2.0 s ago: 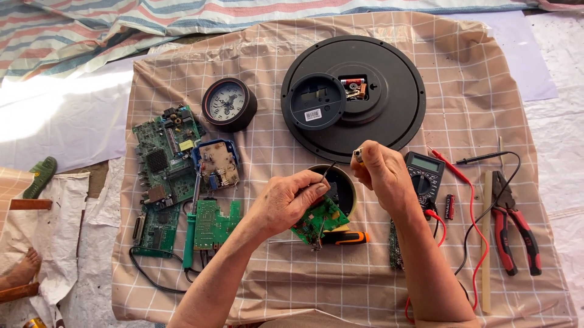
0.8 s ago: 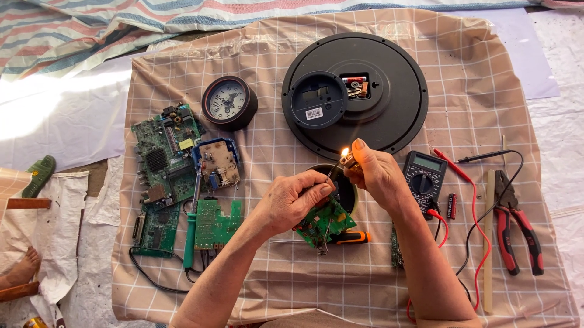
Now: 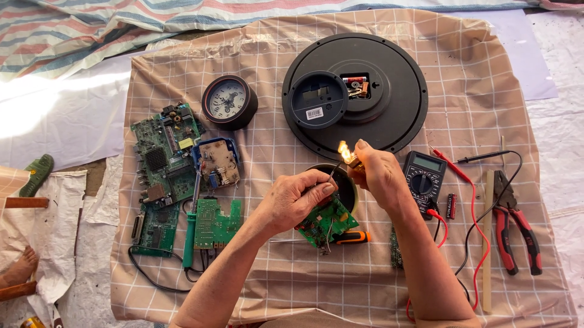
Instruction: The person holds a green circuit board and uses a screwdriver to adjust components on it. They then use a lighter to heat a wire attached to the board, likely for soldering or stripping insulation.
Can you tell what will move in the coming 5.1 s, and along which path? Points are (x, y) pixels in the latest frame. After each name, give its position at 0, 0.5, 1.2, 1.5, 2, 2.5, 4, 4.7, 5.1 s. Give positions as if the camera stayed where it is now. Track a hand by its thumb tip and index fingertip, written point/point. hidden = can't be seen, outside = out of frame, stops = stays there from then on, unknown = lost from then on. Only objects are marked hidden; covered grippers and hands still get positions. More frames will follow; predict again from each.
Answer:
green circuit board with attached wires: (328, 224) (327, 225) (307, 260) (285, 292) (280, 305) (277, 314) (281, 316) stops
orange lighter: (356, 164) (351, 165) (373, 168) (364, 214) (333, 253) (325, 259) (363, 257) (370, 253) (356, 259)
left hand: (331, 186)/(336, 189) (331, 188)/(335, 191) (312, 222)/(318, 223) (292, 252)/(299, 252) (287, 266)/(293, 268) (288, 275)/(299, 269) (294, 279)/(300, 278) (297, 281)/(305, 279) (299, 283)/(306, 281)
right hand: (359, 142)/(353, 174) (353, 140)/(344, 173) (338, 168)/(347, 165) (331, 208)/(334, 202) (339, 224)/(322, 252) (326, 230)/(318, 259) (326, 246)/(327, 235) (342, 232)/(342, 245) (316, 246)/(321, 254)

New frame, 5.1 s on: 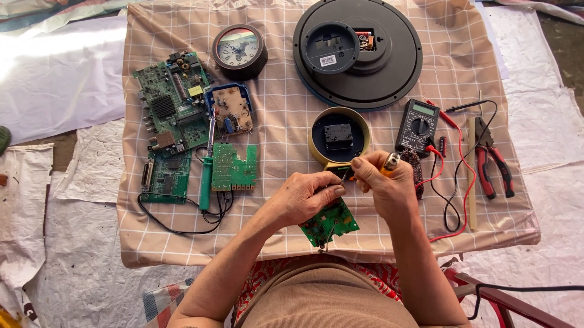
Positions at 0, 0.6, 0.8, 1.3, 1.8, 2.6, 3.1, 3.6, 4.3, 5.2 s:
green circuit board with attached wires: (328, 221) (327, 226) (326, 227) (331, 208) (341, 198) (329, 216) (340, 225) (343, 228) (336, 224) (347, 227)
orange lighter: (390, 166) (384, 169) (387, 166) (377, 173) (377, 175) (385, 183) (384, 183) (382, 181) (376, 189) (381, 187)
left hand: (342, 187)/(346, 188) (340, 191)/(345, 191) (339, 191)/(345, 193) (339, 179)/(341, 176) (340, 180)/(335, 172) (338, 176)/(341, 168) (342, 179)/(348, 173) (339, 180)/(344, 174) (343, 175)/(342, 180) (338, 178)/(343, 174)
right hand: (353, 159)/(356, 168) (348, 166)/(349, 172) (350, 167)/(348, 170) (340, 175)/(342, 170) (340, 173)/(340, 171) (348, 180)/(344, 178) (346, 187)/(343, 186) (344, 187)/(341, 186) (337, 186)/(335, 183) (343, 182)/(343, 178)

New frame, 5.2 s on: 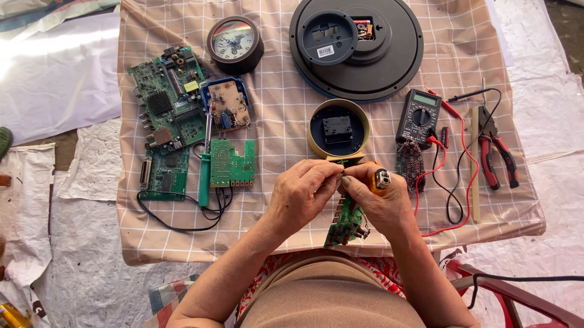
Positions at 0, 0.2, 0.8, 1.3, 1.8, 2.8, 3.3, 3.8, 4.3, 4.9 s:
green circuit board with attached wires: (345, 223) (345, 223) (347, 226) (340, 220) (340, 219) (343, 221) (351, 224) (343, 221) (338, 201) (342, 215)
left hand: (336, 174)/(340, 169) (335, 174)/(340, 171) (307, 149)/(311, 146) (341, 174)/(342, 165) (341, 173)/(343, 167) (335, 172)/(342, 166) (337, 166)/(341, 163) (341, 167)/(343, 164) (356, 198)/(342, 177) (354, 188)/(352, 185)
right hand: (341, 177)/(341, 173) (340, 180)/(339, 176) (342, 184)/(341, 181) (339, 180)/(337, 176) (342, 177)/(343, 176) (338, 174)/(338, 174) (344, 171)/(343, 173) (338, 175)/(338, 175) (349, 164)/(350, 163) (348, 171)/(353, 174)

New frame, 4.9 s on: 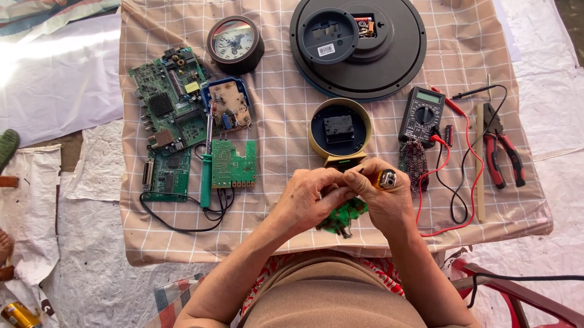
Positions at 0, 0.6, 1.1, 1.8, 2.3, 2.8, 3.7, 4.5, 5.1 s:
green circuit board with attached wires: (343, 215) (326, 201) (322, 201) (326, 206) (326, 208) (326, 207) (326, 183) (304, 155) (304, 154)
orange lighter: (386, 180) (379, 150) (367, 158) (362, 175) (361, 176) (391, 163) (398, 162) (391, 156) (364, 178)
left hand: (355, 188)/(353, 185) (332, 174)/(334, 173) (331, 172)/(333, 171) (338, 179)/(339, 177) (338, 181)/(339, 179) (339, 181)/(340, 178) (319, 153)/(320, 151) (297, 144)/(292, 131) (298, 141)/(293, 132)
right hand: (349, 171)/(354, 174) (370, 157)/(366, 148) (360, 159)/(357, 161) (363, 151)/(351, 179) (364, 149)/(350, 178) (362, 159)/(361, 154) (371, 153)/(361, 153) (372, 153)/(369, 149) (367, 149)/(353, 181)

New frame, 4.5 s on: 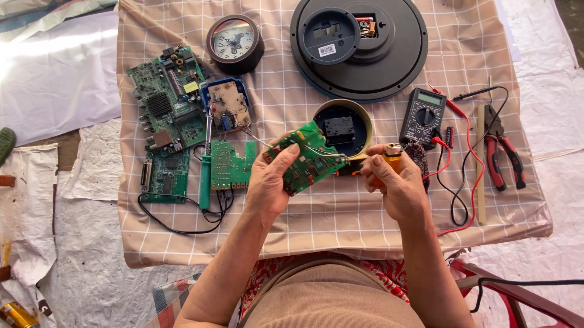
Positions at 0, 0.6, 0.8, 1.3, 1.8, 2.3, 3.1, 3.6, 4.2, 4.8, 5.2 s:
green circuit board with attached wires: (304, 158) (304, 157) (304, 157) (303, 157) (303, 156) (307, 160) (308, 159) (314, 166) (305, 166) (296, 190) (298, 194)
orange lighter: (391, 159) (364, 181) (360, 179) (362, 180) (359, 179) (370, 161) (357, 185) (377, 176) (356, 200) (372, 180) (368, 179)
left hand: (297, 146)/(293, 133) (298, 143)/(293, 134) (298, 144)/(293, 134) (298, 144)/(293, 135) (298, 142)/(293, 134) (305, 150)/(299, 138) (310, 150)/(300, 136) (312, 156)/(300, 146) (302, 150)/(341, 149) (290, 175)/(341, 177) (295, 180)/(339, 179)
right hand: (373, 156)/(370, 152) (368, 152)/(353, 184) (366, 153)/(352, 185) (363, 154)/(350, 184) (366, 151)/(346, 185) (353, 164)/(347, 160) (335, 185)/(338, 180) (347, 181)/(352, 168) (325, 207)/(326, 195) (380, 152)/(363, 183) (376, 152)/(358, 181)

